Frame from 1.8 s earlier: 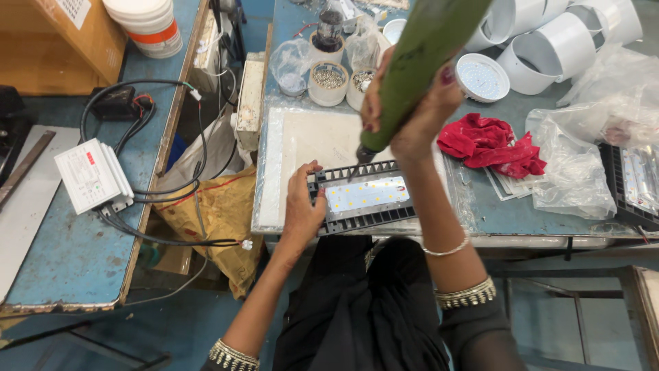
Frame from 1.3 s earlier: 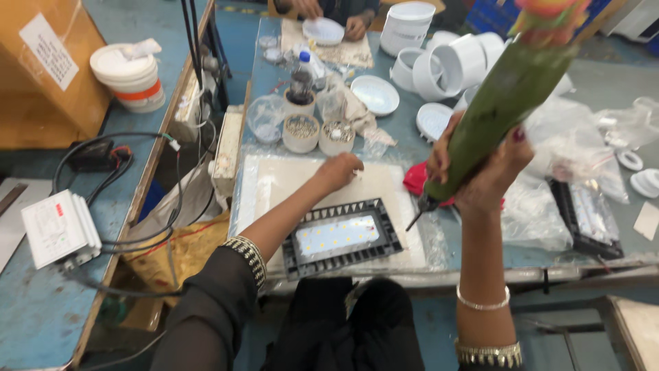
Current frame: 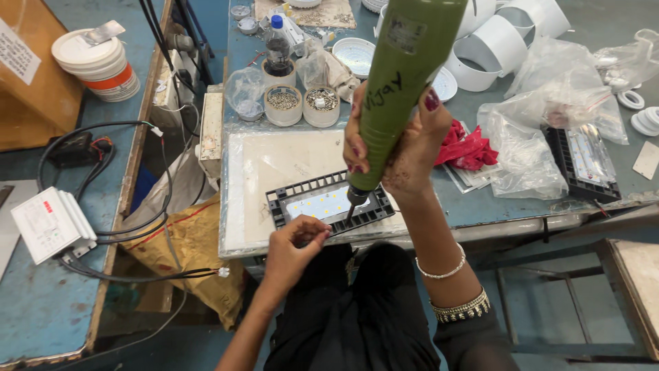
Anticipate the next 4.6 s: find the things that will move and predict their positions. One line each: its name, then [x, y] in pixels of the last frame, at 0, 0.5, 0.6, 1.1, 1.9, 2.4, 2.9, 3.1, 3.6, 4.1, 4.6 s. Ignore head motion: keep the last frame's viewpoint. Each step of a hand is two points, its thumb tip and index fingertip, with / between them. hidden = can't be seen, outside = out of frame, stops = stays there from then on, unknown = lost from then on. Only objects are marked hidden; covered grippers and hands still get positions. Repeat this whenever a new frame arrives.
green electric screwdriver: [399, 80] [390, 88] [391, 85] [367, 106] [337, 125] [333, 132] [382, 98] [423, 83] [459, 72] [448, 78] [389, 77]
left hand: [324, 235]/[322, 230] [325, 240]/[315, 230] [326, 240]/[314, 231] [309, 224]/[294, 217] [290, 235]/[300, 206] [286, 213]/[268, 186] [285, 199]/[273, 176] [316, 154]/[316, 149] [343, 145]/[337, 139] [319, 146]/[318, 145] [291, 191]/[295, 185]
right hand: [441, 95]/[359, 121] [436, 100]/[350, 126] [440, 97]/[351, 125] [408, 112]/[332, 125] [354, 144]/[309, 145] [347, 155]/[305, 148] [419, 106]/[353, 112] [486, 82]/[408, 85] [498, 86]/[427, 100] [491, 91]/[417, 107] [429, 82]/[363, 103]

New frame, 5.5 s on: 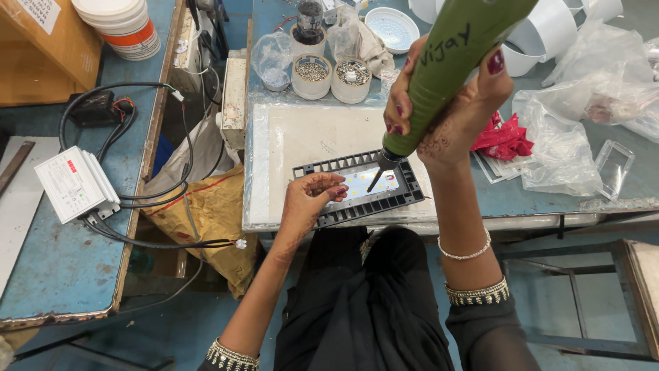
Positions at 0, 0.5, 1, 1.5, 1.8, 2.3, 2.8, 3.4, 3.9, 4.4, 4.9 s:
green electric screwdriver: [451, 49] [461, 49] [460, 51] [465, 47] [472, 44] [497, 45] [459, 73] [434, 81] [423, 87] [435, 92] [535, 64]
left hand: [339, 188]/[341, 181] [348, 192]/[348, 183] [354, 194]/[351, 185] [352, 193]/[353, 184] [355, 197]/[353, 189] [369, 195]/[369, 186] [360, 192]/[366, 182] [347, 201]/[361, 190] [344, 198]/[358, 186] [340, 194]/[352, 176] [360, 114]/[361, 113]
right hand: [505, 57]/[413, 80] [533, 58]/[420, 79] [527, 65]/[417, 76] [528, 63]/[421, 84] [531, 62]/[424, 84] [547, 68]/[443, 82] [498, 96]/[415, 96] [460, 110]/[395, 109] [445, 112]/[385, 108] [460, 116]/[395, 117] [578, 82]/[498, 82]

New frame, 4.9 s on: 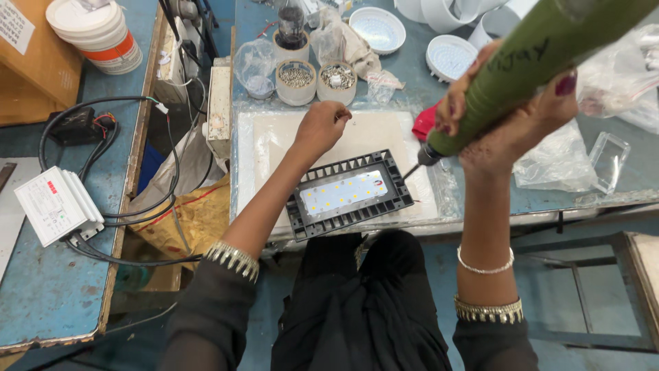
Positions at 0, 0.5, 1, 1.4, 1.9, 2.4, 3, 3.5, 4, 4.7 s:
green electric screwdriver: [515, 64] [536, 79] [535, 75] [507, 61] [505, 60] [494, 61] [447, 57] [441, 61] [431, 63] [431, 66]
left hand: [347, 118]/[348, 117] [358, 114]/[358, 113] [353, 150]/[355, 145] [371, 196]/[364, 181] [369, 196]/[361, 178] [372, 191]/[358, 169] [348, 176]/[367, 147] [351, 179]/[368, 153] [320, 173]/[307, 155] [302, 172]/[301, 175]
right hand: [559, 81]/[480, 83] [568, 106]/[484, 99] [594, 93]/[492, 97] [591, 80]/[457, 89] [590, 78]/[453, 89] [571, 75]/[449, 82] [477, 72]/[412, 70] [466, 73]/[406, 73] [413, 84]/[397, 76] [384, 93]/[397, 81]

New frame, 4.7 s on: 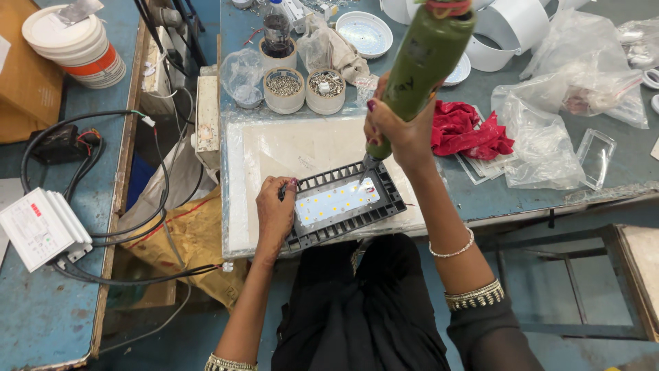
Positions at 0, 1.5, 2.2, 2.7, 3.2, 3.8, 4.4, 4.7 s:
green electric screwdriver: [417, 74] [472, 107] [471, 105] [471, 117] [482, 127] [401, 77] [405, 79] [407, 83]
right hand: [371, 102]/[384, 90] [419, 120]/[435, 109] [415, 123]/[433, 112] [414, 132]/[433, 119] [418, 137]/[433, 126] [354, 101]/[367, 94] [356, 103]/[368, 97] [357, 109]/[369, 100]

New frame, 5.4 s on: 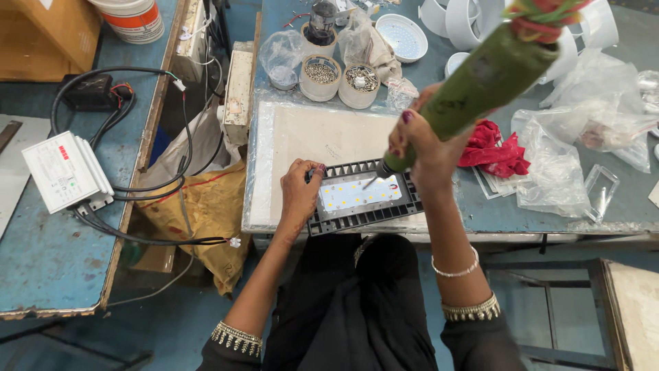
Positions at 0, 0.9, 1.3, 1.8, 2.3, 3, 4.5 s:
green electric screwdriver: [465, 95] [483, 120] [482, 121] [483, 151] [427, 88] [423, 86] [438, 116]
right hand: [408, 115]/[420, 105] [422, 135]/[435, 124] [418, 133]/[435, 124] [418, 149]/[436, 140] [375, 105]/[387, 98] [373, 104]/[385, 99] [380, 132]/[393, 125]

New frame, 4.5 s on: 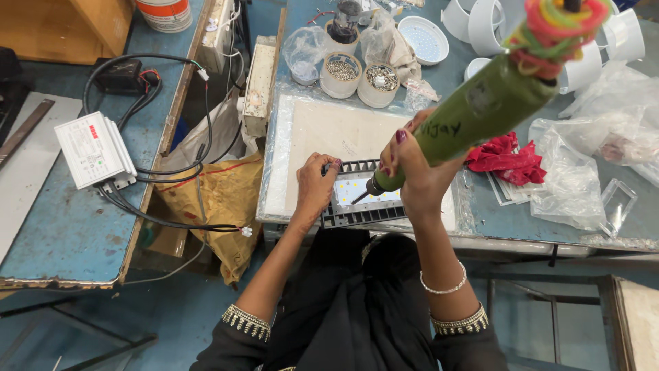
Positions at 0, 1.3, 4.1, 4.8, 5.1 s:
green electric screwdriver: [460, 118] [455, 157] [427, 23] hidden hidden
red cloth: [505, 160] [505, 160] [477, 182] [493, 201] [454, 202]
left hand: [339, 161]/[336, 166] [339, 166]/[338, 171] [473, 210]/[470, 207] [450, 250]/[471, 228] [337, 173]/[327, 146]
right hand: [401, 131]/[414, 125] [383, 167]/[398, 154] [434, 176]/[446, 164] [503, 199]/[496, 189] [469, 176]/[464, 160]

